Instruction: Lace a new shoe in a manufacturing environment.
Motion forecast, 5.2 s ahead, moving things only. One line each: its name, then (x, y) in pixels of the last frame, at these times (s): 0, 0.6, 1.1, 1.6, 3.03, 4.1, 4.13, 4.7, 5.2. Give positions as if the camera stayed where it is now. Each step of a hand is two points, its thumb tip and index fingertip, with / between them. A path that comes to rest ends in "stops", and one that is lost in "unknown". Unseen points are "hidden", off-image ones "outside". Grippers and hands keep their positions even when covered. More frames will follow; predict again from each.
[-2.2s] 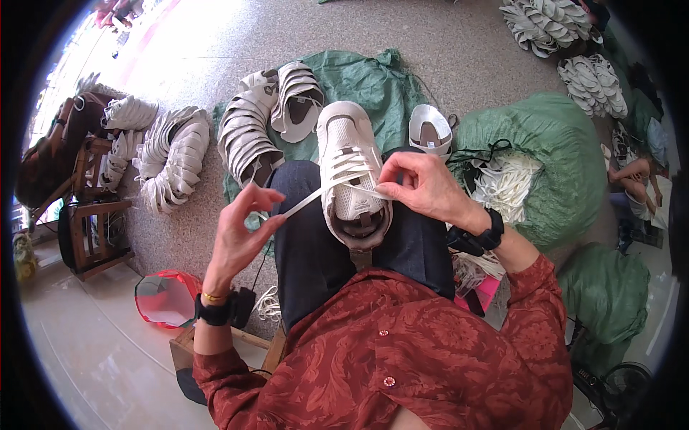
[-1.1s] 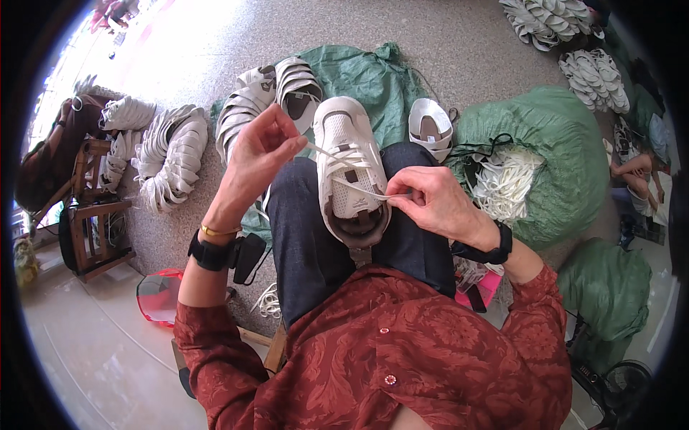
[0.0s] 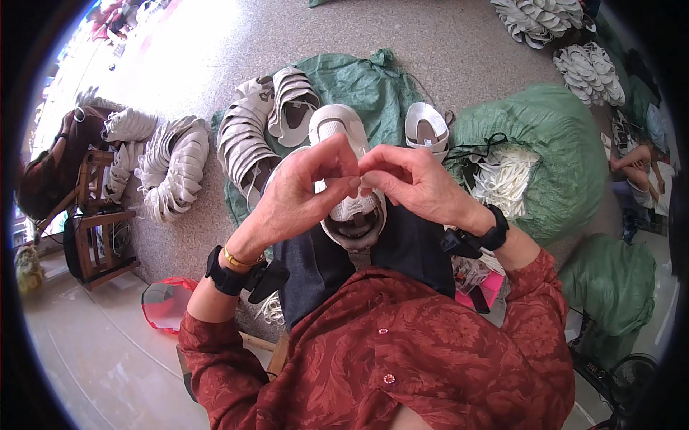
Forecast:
flat white shoelace: (357, 185) (346, 184) (334, 183) (341, 176) (342, 170) (348, 168) (348, 168) (347, 167) (347, 162)
left hand: (355, 182)/(348, 175) (276, 171)/(267, 173) (262, 174)/(251, 183) (346, 208)/(346, 192) (334, 188)/(328, 188) (339, 180)/(336, 177) (340, 179)/(336, 177) (338, 179)/(335, 176) (343, 181)/(341, 178)
right hand: (369, 180)/(363, 176) (430, 195)/(425, 196) (380, 205)/(372, 203) (357, 201)/(361, 193) (366, 215)/(368, 208) (370, 214)/(371, 208) (370, 215)/(372, 208) (374, 220)/(375, 210) (372, 178)/(370, 171)

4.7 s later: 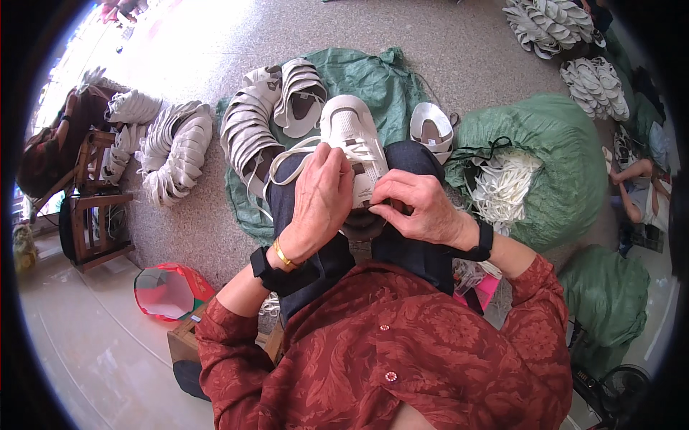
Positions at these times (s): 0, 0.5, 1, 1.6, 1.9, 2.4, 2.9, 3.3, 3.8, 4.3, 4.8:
left hand: (344, 169)/(342, 165) (350, 171)/(347, 168) (348, 169)/(344, 164) (336, 167)/(329, 163) (336, 169)/(327, 164) (341, 166)/(329, 159) (330, 152)/(316, 148) (334, 133)/(324, 134) (336, 155)/(330, 141) (339, 160)/(338, 152) (321, 165)/(322, 157)
right hand: (379, 212)/(380, 201) (379, 171)/(377, 163) (380, 172)/(375, 158) (397, 168)/(404, 161) (385, 168)/(390, 165) (412, 164)/(419, 169) (503, 140)/(503, 146) (521, 126)/(517, 130) (555, 133)/(552, 135) (500, 135)/(497, 135) (379, 151)/(367, 142)

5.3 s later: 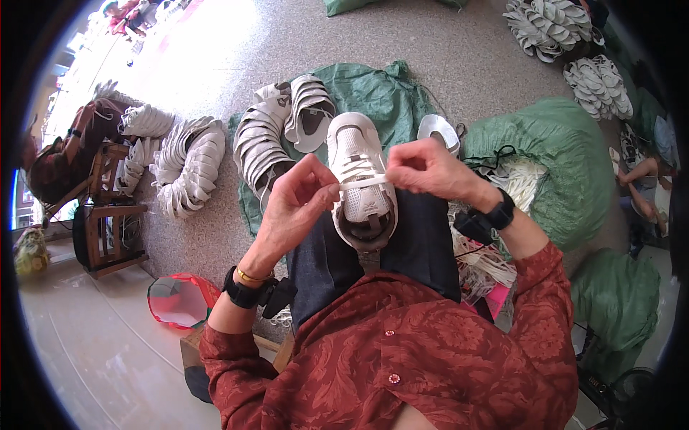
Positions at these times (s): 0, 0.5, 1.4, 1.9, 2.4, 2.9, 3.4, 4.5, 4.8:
left hand: (336, 189)/(333, 185) (351, 184)/(348, 183) (368, 185)/(356, 184) (360, 214)/(349, 200) (361, 228)/(362, 205) (360, 228)/(372, 219) (363, 225)/(365, 223) (349, 190)/(343, 186) (348, 189)/(343, 184)
right hand: (385, 173)/(395, 183) (463, 132)/(471, 163) (378, 190)/(369, 175) (379, 180)/(383, 174) (381, 176)/(385, 176) (377, 178)/(381, 178) (368, 183)/(367, 184) stops

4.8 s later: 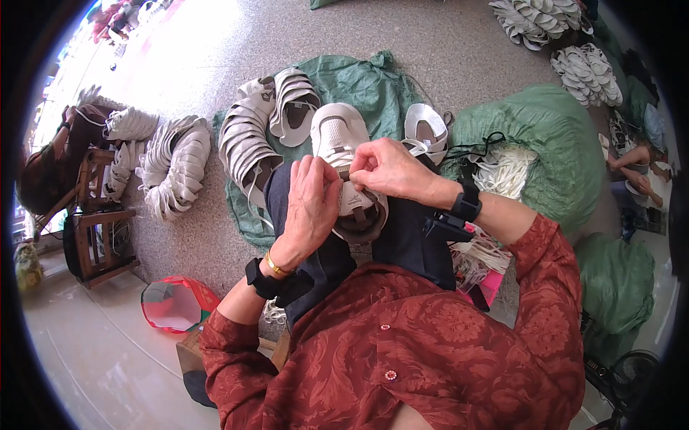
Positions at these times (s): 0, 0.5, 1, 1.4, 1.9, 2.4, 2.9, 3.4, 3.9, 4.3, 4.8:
left hand: (336, 181)/(330, 176) (264, 184)/(260, 187) (188, 253)/(185, 256) (250, 208)/(243, 193) (321, 187)/(318, 183) (295, 188)/(289, 185) (191, 207)/(186, 207) (170, 216)/(166, 215) (175, 202)/(172, 201) (143, 119)/(142, 122) (306, 198)/(299, 205)
right hand: (355, 176)/(357, 177) (381, 161)/(381, 157) (371, 172)/(362, 156) (384, 165)/(382, 160) (388, 165)/(388, 159) (423, 147)/(425, 144) (489, 143)/(488, 143) (512, 144)/(509, 142) (492, 146)/(495, 149) (480, 83)/(471, 89) (394, 162)/(393, 161)

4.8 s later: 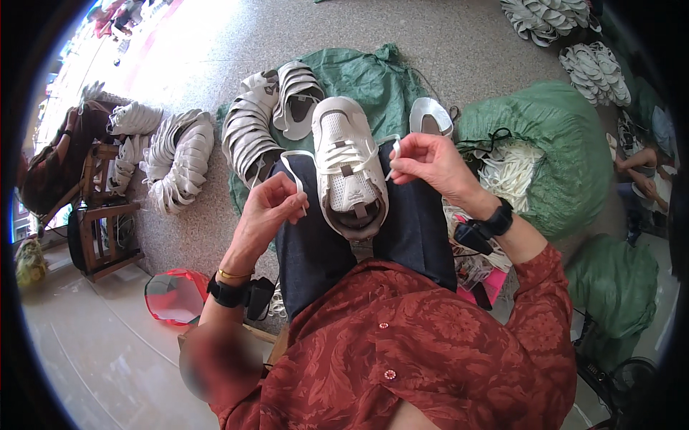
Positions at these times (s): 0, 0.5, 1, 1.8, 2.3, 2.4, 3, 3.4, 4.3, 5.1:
left hand: (305, 193)/(298, 200) (310, 185)/(303, 188) (309, 179)/(303, 179) (319, 179)/(312, 179) (322, 180)/(305, 181) (325, 181)/(310, 179) (339, 191)/(321, 179) (336, 187)/(321, 177) (327, 186)/(321, 177) (325, 185)/(314, 181)
right hand: (395, 158)/(393, 156) (378, 159)/(382, 157) (373, 164)/(380, 157) (373, 180)/(379, 164) (380, 174)/(377, 162) (383, 179)/(376, 167) (377, 177)/(374, 170) (381, 184)/(376, 173) (338, 188)/(340, 177) (406, 160)/(417, 167)

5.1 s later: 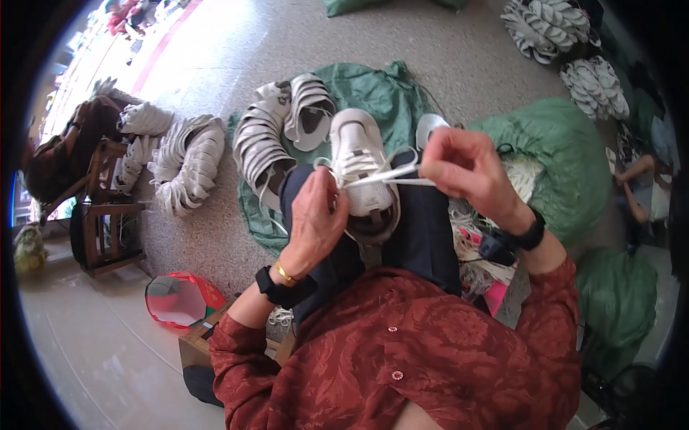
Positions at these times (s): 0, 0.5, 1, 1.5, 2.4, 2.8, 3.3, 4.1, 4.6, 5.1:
white sneaker upper: (364, 176) (377, 179) (382, 183) (372, 180) (355, 180) (361, 179) stops
left hand: (341, 193)/(332, 188) (350, 187)/(343, 185) (351, 192)/(341, 191) (350, 172)/(350, 157) (343, 170)/(339, 175) (289, 212)/(277, 230) (331, 184)/(326, 180) (331, 178)/(328, 185) (333, 184)/(327, 183) (335, 187)/(327, 188)
right hand: (425, 167)/(434, 175) (386, 150)/(386, 158) (379, 153)/(379, 158) (379, 157)/(375, 157) (434, 148)/(437, 158) (491, 183)/(491, 189) (398, 158)/(393, 156) (397, 158)/(390, 165) (413, 197)/(412, 191) (402, 193)/(411, 193)

